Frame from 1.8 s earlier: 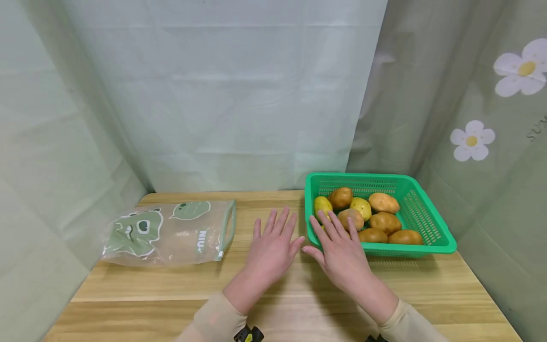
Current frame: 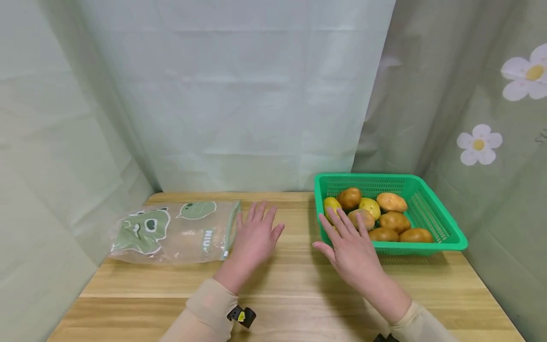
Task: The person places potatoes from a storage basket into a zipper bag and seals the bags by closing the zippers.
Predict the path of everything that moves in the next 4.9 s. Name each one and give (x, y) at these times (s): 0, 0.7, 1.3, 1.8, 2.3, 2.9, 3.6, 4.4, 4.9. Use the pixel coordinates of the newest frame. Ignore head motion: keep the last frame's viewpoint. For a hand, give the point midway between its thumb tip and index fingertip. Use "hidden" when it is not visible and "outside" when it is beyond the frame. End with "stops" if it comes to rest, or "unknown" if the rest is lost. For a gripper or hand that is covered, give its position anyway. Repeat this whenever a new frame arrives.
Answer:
clear zipper bag with green cartoon print: (176, 232) (176, 232) (176, 232) (176, 232) (178, 232) (178, 233) (187, 229) (209, 223) (218, 222)
left hand: (270, 216) (238, 212) (223, 211) (222, 213) (221, 215) (216, 223) (218, 221) (229, 214) (237, 212)
right hand: (309, 231) (283, 229) (265, 229) (255, 229) (249, 230) (248, 231) (248, 230) (256, 218) (262, 214)

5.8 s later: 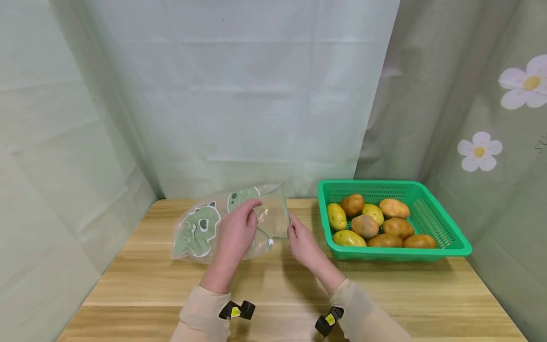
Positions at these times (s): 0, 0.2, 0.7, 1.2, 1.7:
right hand: (278, 217) (280, 217) (282, 216) (281, 215) (293, 215)

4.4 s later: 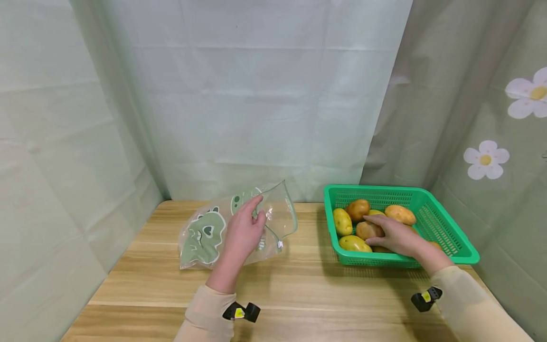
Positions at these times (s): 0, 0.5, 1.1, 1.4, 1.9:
tan potato with a grey patch: (369, 231) (369, 229) (362, 219) (353, 212) (336, 206)
right hand: (356, 230) (355, 227) (352, 215) (346, 210) (328, 204)

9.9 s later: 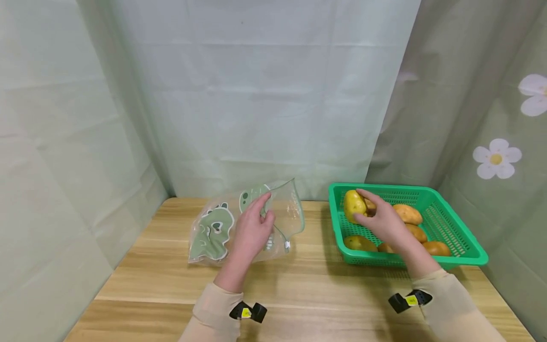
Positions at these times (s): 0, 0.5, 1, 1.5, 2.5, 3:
small yellow potato: (356, 207) (347, 205) (328, 203) (307, 206) (280, 215) hidden
right hand: (346, 202) (340, 199) (320, 198) (299, 201) (275, 205) (282, 206)

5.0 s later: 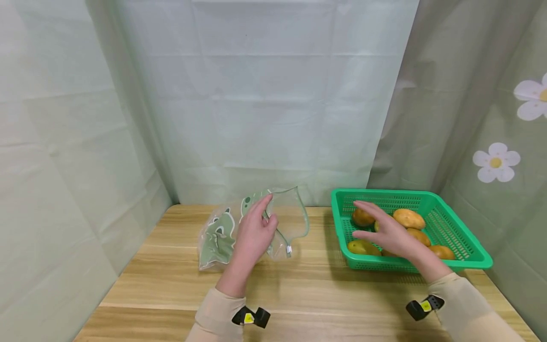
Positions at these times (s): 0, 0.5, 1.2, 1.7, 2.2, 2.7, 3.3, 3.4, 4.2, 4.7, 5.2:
oblong yellow potato: (363, 248) (363, 248) (363, 248) (363, 248) (363, 248) (363, 248) (362, 247) (362, 247) (365, 231) (362, 221) (351, 214)
right hand: (345, 219) (347, 224) (346, 232) (347, 237) (349, 244) (350, 248) (349, 249) (348, 249) (352, 225) (351, 213) (342, 206)

